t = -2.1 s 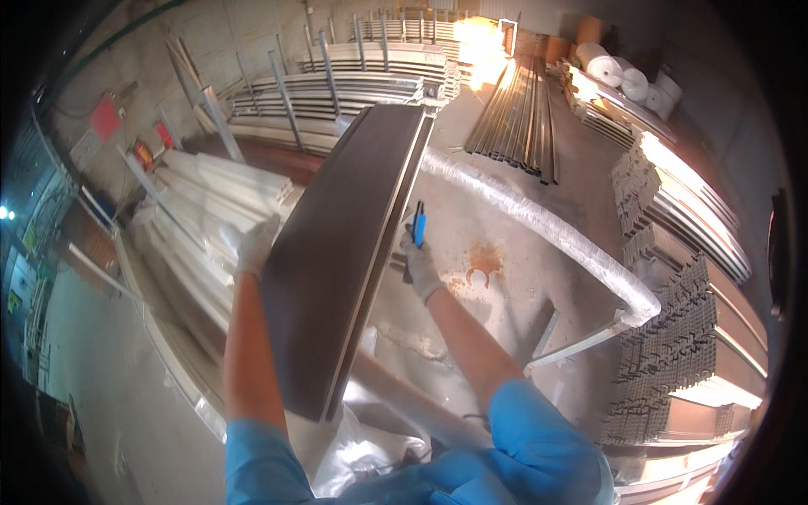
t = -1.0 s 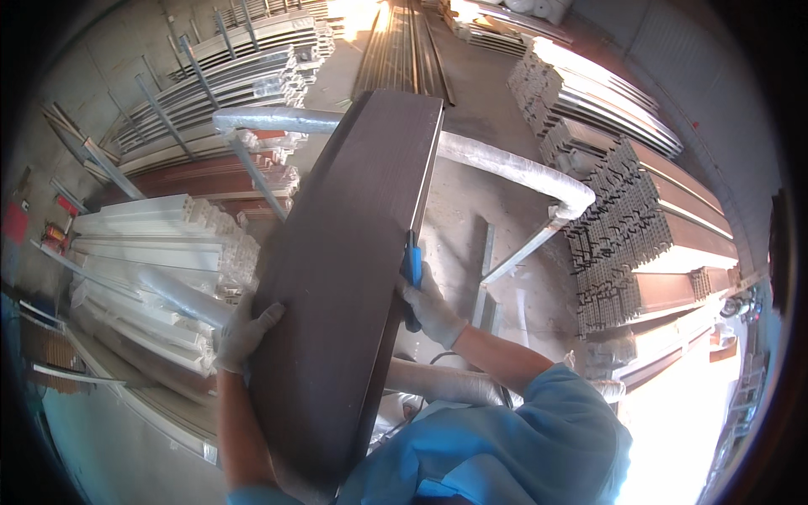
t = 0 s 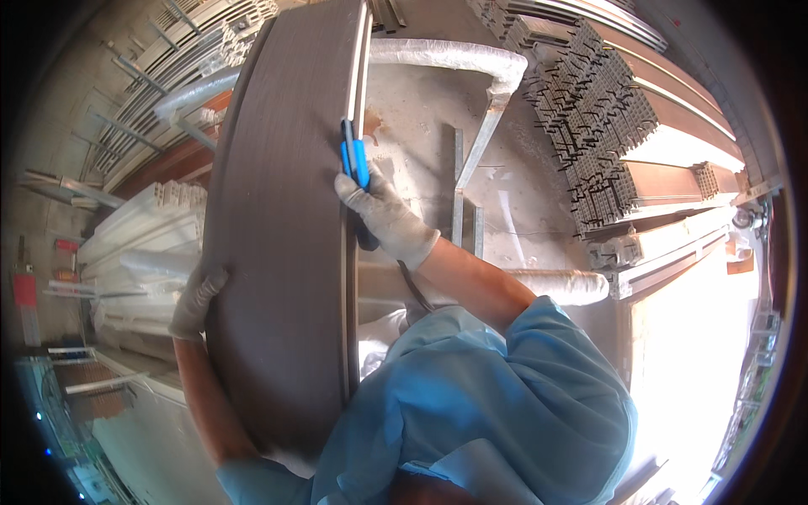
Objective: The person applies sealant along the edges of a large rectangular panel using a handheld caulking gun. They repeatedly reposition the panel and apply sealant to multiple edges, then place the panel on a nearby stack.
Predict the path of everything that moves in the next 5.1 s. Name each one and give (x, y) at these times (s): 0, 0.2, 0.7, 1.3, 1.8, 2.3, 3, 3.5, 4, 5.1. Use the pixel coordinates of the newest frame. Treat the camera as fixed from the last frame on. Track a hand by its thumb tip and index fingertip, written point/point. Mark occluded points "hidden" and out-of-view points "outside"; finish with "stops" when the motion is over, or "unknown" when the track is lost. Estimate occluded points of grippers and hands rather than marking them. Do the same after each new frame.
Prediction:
dark brown wood-grain panel: (284, 215) (316, 227) (415, 201) (432, 197) (438, 223) (440, 206) (400, 216) stops
dark brown wood-grain panel: (352, 278) (401, 299) (504, 262) (508, 224) hidden hidden (470, 227) stops
blue utility knife: (356, 168) (425, 195) (560, 182) (551, 154) (556, 141) (549, 140) (590, 162) (605, 202) (610, 207) (607, 228)
black rubber seal strip: (412, 288) (412, 288) (412, 288) (412, 288) (412, 288) (334, 261) (321, 294) (362, 243) (358, 242) (318, 280)
left hand: (222, 277)/(228, 247) (260, 316)/(251, 262) (437, 296)/(393, 244) (475, 221)/(436, 205) (382, 232)/(356, 231) (369, 287)/(358, 298) (397, 304)/(384, 297) (446, 287)/(414, 289) (437, 285)/(407, 286) (381, 314)/(362, 312)
right hand: (337, 178)/(338, 179) (407, 208)/(401, 205) (550, 196)/(539, 193) (543, 159)/(532, 158) (548, 146)/(535, 142) (539, 142)/(532, 142) (583, 172)/(580, 170) (596, 213)/(591, 207) (603, 219)/(597, 215) (607, 237)/(597, 224)

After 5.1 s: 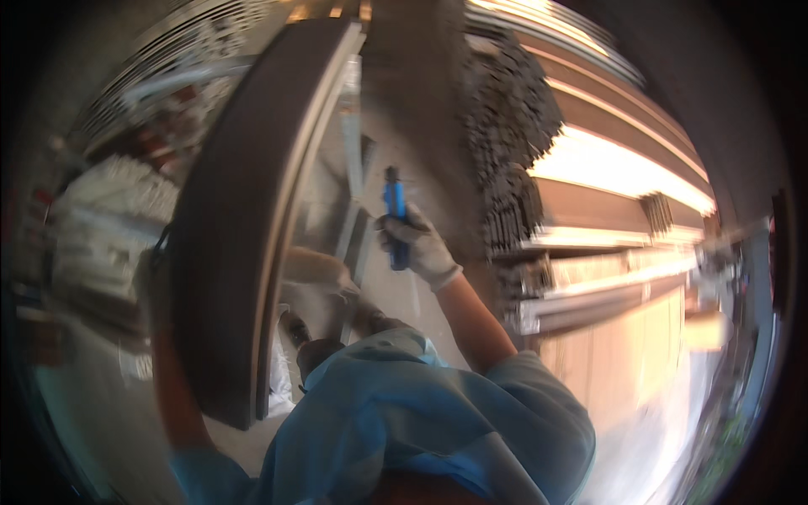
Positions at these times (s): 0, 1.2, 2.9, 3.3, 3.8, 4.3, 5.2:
blue utility knife: (396, 215) (477, 305) outside outside outside outside (276, 19)
black rubber seal strip: (163, 237) (139, 178) (229, 13) outside outside (232, 17) (236, 28)
left hand: (160, 254)/(156, 253) (128, 187)/(134, 185) (200, 278)/(178, 314) (281, 80)/(245, 95) outside (122, 153)/(114, 156) (247, 55)/(225, 58)
right hand: (391, 224)/(384, 210) (467, 308)/(463, 302) outside outside outside outside (273, 14)/(269, 12)

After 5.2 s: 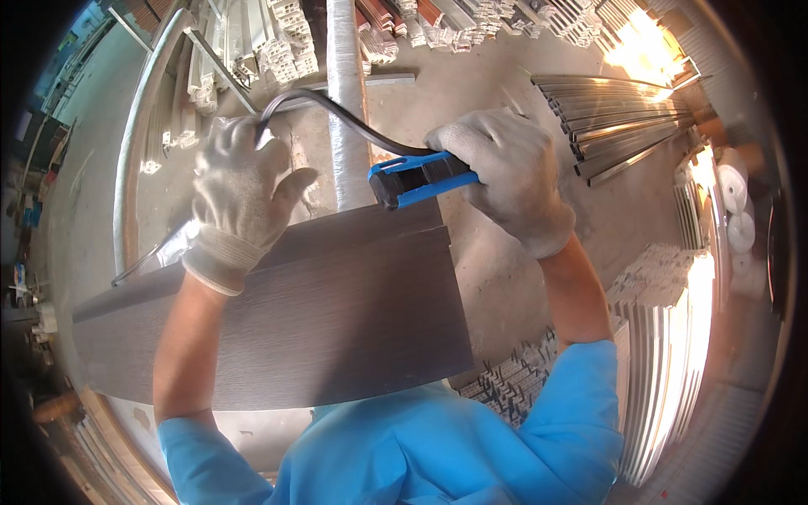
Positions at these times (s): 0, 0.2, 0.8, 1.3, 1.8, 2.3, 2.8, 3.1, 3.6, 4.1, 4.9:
dark brown wood-grain panel: (284, 316) (284, 316) (284, 316) (284, 316) (284, 316) (284, 316) (284, 316) (316, 340) (303, 332) (283, 324) (283, 324)
blue utility knife: (427, 177) (424, 189) (465, 187) (440, 201) (466, 190) (473, 188) (474, 276) (468, 274) (463, 273) (471, 267) (428, 210)
black rubber seal strip: (335, 110) (351, 196) (376, 214) (384, 228) (399, 224) (403, 227) (413, 223) (416, 222) (421, 222) (386, 233) (261, 262)
left hand: (309, 181)/(279, 144) (324, 198)/(310, 173) (341, 221)/(345, 208) (353, 235)/(358, 215) (374, 235)/(375, 219) (415, 275)/(387, 232) (417, 269)/(393, 221) (411, 264)/(398, 221) (419, 252)/(420, 216) (395, 246)/(402, 208) (197, 276)/(198, 277)
right hand: (445, 154)/(443, 142) (460, 161)/(454, 151) (448, 215)/(448, 199) (441, 221)/(442, 207) (465, 219)/(457, 204) (465, 223)/(459, 217) (448, 294)/(456, 273) (439, 302)/(443, 285) (439, 299)/(438, 281) (465, 289)/(454, 271) (427, 219)/(415, 199)

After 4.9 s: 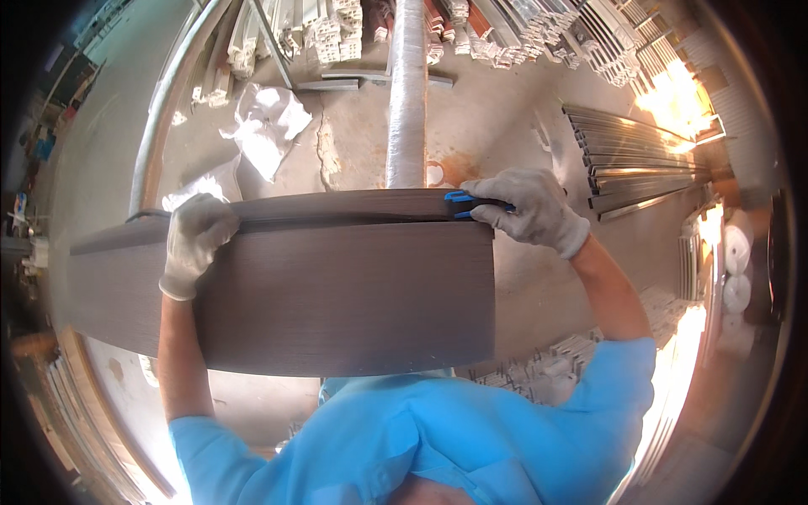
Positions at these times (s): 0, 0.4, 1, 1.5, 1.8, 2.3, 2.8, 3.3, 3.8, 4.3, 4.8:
blue utility knife: (475, 205) (356, 204) (449, 203) (415, 204) (341, 207) (303, 204) (207, 213) (225, 207) (176, 215) (151, 216) (151, 218)
black rubber seal strip: (303, 221) (285, 224) (295, 225) (292, 224) (274, 223) (217, 222) (180, 224) (157, 228) (143, 230) (117, 235) (121, 237)
left hand: (226, 225)/(225, 226) (223, 230)/(220, 231) (222, 224)/(223, 226) (228, 222)/(222, 225) (234, 221)/(226, 224) (162, 216)/(163, 216) (162, 209)/(162, 212) (99, 228)/(100, 233) (111, 228)/(110, 233) (88, 238)/(89, 232) (83, 242)/(90, 245)
right hand: (473, 212)/(465, 191) (371, 211)/(360, 193) (453, 214)/(445, 191) (421, 212)/(412, 194) (340, 213)/(338, 195) (305, 214)/(301, 193) (214, 220)/(208, 203) (222, 218)/(224, 196) (173, 227)/(174, 207) (151, 227)/(150, 211) (151, 230)/(150, 213)

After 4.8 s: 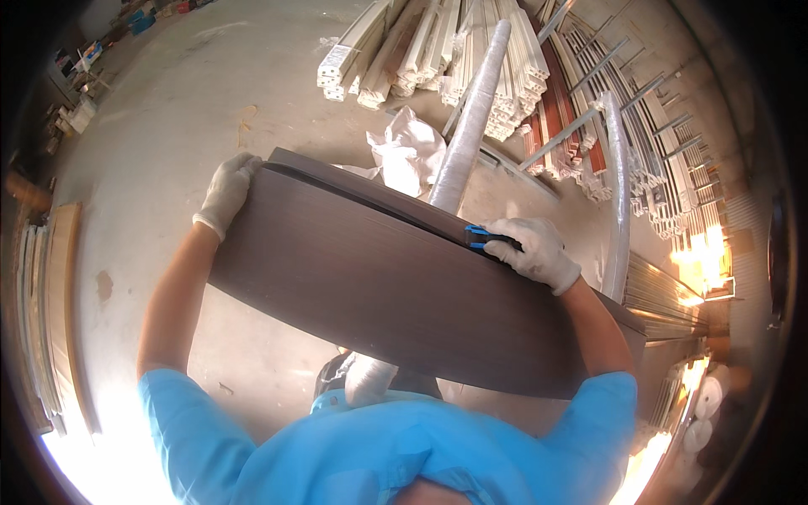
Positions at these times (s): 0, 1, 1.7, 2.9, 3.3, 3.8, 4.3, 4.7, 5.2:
blue utility knife: (492, 239) (293, 152) (359, 98) (339, 293) (231, 243) (263, 225) (301, 310) (302, 390) (440, 447)
black rubber seal strip: (391, 212) (356, 194) (388, 203) (278, 168) (272, 171) (267, 176) (187, 167) (220, 95) (631, 121)
left hand: (258, 157)/(261, 167) (260, 158)/(266, 166) (259, 169)/(266, 177) (243, 184)/(257, 181) (238, 181)/(250, 186) (237, 189)/(239, 202) (191, 147)/(199, 155) (224, 20)/(234, 25) unknown
right hand: (488, 250)/(486, 230) (289, 164)/(296, 150) (333, 91)/(347, 75) (307, 356)/(328, 303) (222, 271)/(230, 269) (248, 240)/(267, 235) (295, 322)/(305, 325) (299, 386)/(309, 394) (436, 431)/(428, 438)

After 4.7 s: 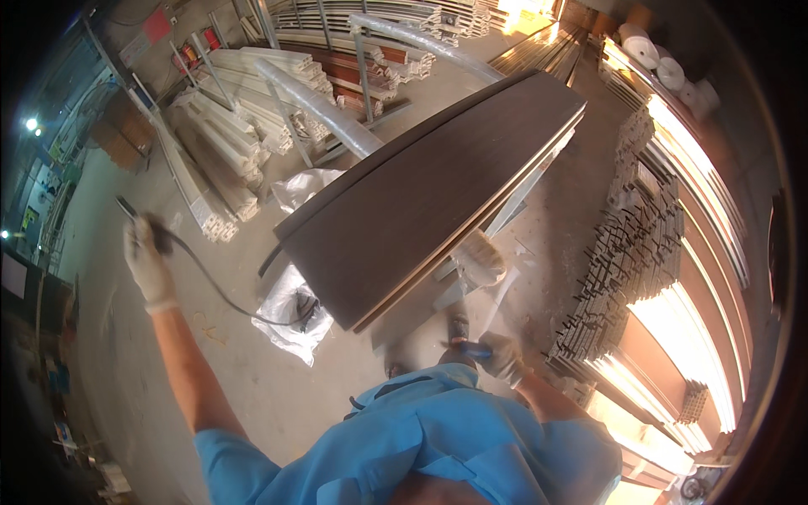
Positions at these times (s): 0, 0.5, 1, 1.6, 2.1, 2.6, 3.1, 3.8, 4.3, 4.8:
dark brown wood-grain panel: (429, 189) (429, 189) (429, 189) (434, 170) (438, 163) (477, 162) (579, 213) (604, 369) (598, 367) (595, 365)
blue utility knife: (471, 350) (563, 251) (559, 195) (542, 206) (531, 182) (549, 205) (620, 296) (625, 408) (625, 393) (615, 385)
black rubber seal strip: (196, 265) (392, 9) (449, 68) hidden hidden hidden hidden hidden hidden hidden
left hand: (144, 218)/(152, 217) outside (457, 27)/(455, 26) (381, 147)/(369, 155) (388, 130)/(367, 143) (448, 155)/(432, 149) (593, 204)/(588, 190) (629, 336)/(623, 324) (617, 328)/(610, 317) (609, 315)/(596, 301)
right hand: (467, 352)/(478, 345) (547, 246)/(553, 259) (553, 195)/(556, 198) (531, 204)/(522, 203) (519, 177)/(504, 188) (539, 193)/(527, 190) (620, 279)/(610, 276) (623, 395)/(620, 396) (624, 381)/(619, 385) (615, 372)/(609, 378)

